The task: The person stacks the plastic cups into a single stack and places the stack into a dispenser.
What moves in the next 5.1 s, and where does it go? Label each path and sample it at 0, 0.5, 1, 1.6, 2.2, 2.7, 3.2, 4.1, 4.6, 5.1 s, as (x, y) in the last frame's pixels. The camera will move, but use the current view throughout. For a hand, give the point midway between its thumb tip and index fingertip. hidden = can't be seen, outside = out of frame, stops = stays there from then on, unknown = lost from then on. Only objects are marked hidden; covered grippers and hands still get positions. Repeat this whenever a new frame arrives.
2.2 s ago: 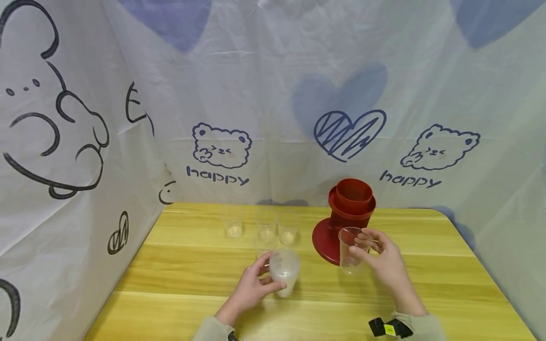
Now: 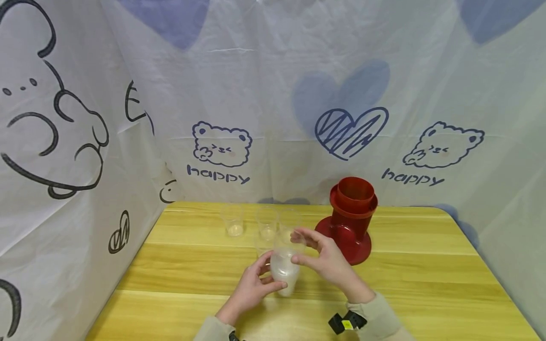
clear plastic cup: (288, 254) (286, 259) (286, 263) (285, 267) (287, 268) (289, 269) hidden hidden hidden hidden
left hand: (281, 260) (281, 260) (281, 260) (281, 260) (283, 260) (284, 262) (277, 262) (260, 241) (261, 234) (264, 234)
right hand: (289, 239) (288, 243) (287, 248) (287, 252) (288, 253) (290, 259) stops

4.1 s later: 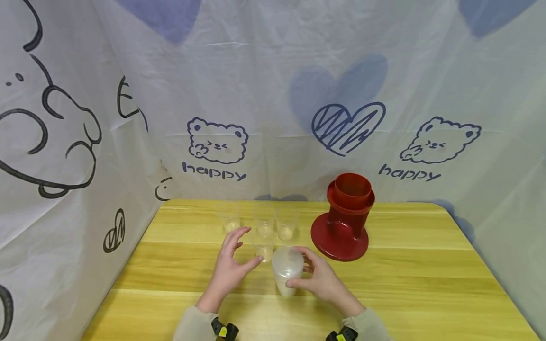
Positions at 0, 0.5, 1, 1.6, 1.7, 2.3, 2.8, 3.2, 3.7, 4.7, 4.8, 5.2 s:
clear plastic cup: (263, 246) (263, 246) (263, 246) (262, 246) (262, 246) (258, 248) (250, 245) (246, 242) (257, 242) (276, 244) (278, 244) (280, 245)
left hand: (257, 239) (258, 232) (260, 231) (262, 232) (262, 232) (259, 234) (249, 230) (246, 228) (254, 229) (272, 235) stops

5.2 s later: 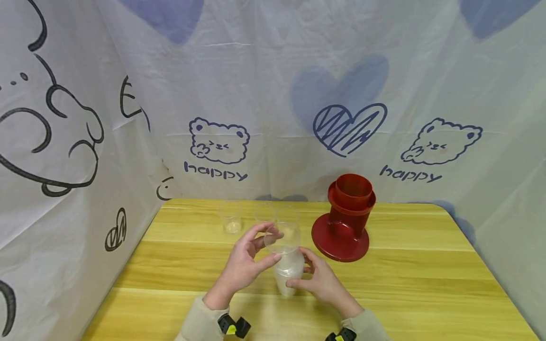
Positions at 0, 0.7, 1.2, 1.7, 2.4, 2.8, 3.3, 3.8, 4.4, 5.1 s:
clear plastic cup: (282, 245) (285, 250) (288, 257) (288, 262) (288, 263) (288, 264) (288, 264) hidden hidden hidden
left hand: (277, 235) (279, 241) (282, 246) (282, 251) (282, 252) (282, 252) (282, 251) (272, 244) (234, 212) (229, 207)

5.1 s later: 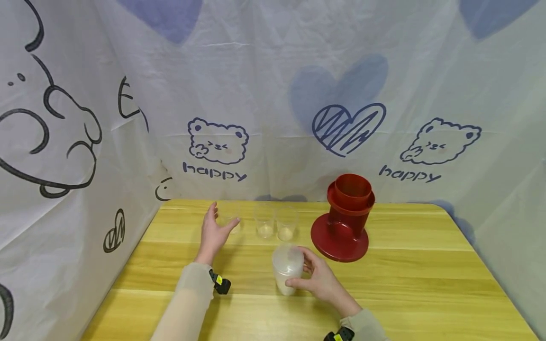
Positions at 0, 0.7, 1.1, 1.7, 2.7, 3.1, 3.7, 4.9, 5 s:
clear plastic cup: (229, 220) (229, 219) (229, 219) (226, 218) (239, 218) (249, 220) (271, 230) (282, 243) (283, 244)
left hand: (228, 208) (229, 209) (229, 209) (227, 206) (240, 207) (248, 209) (263, 222) (277, 235) (278, 235)

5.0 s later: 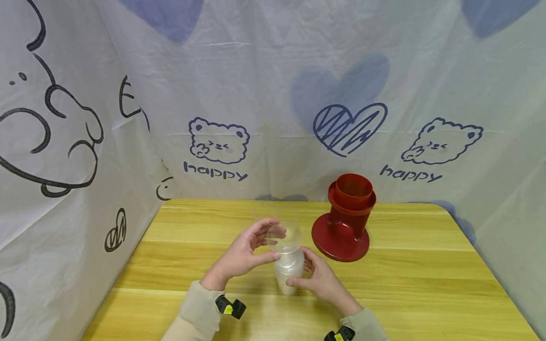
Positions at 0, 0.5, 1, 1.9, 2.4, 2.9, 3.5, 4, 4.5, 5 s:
clear plastic cup: (284, 244) (288, 251) (289, 258) (289, 262) (289, 262) (289, 262) (290, 261) hidden hidden hidden
left hand: (279, 235) (283, 239) (284, 246) (283, 250) (283, 250) (283, 250) (284, 250) (270, 239) (256, 223) (257, 214)

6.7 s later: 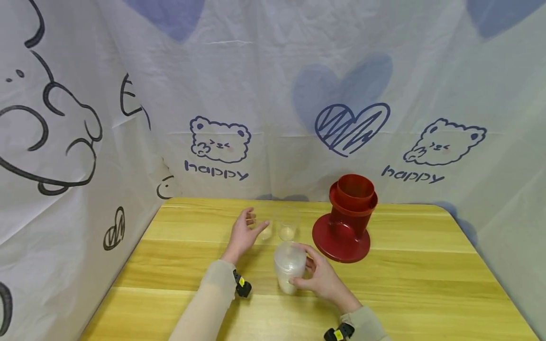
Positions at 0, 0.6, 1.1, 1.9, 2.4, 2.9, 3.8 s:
clear plastic cup: (264, 224) (256, 222) (258, 215) (273, 219) (283, 229) (286, 235) (290, 248)
left hand: (259, 212) (254, 209) (256, 203) (267, 209) (276, 217) (280, 224) (284, 236)

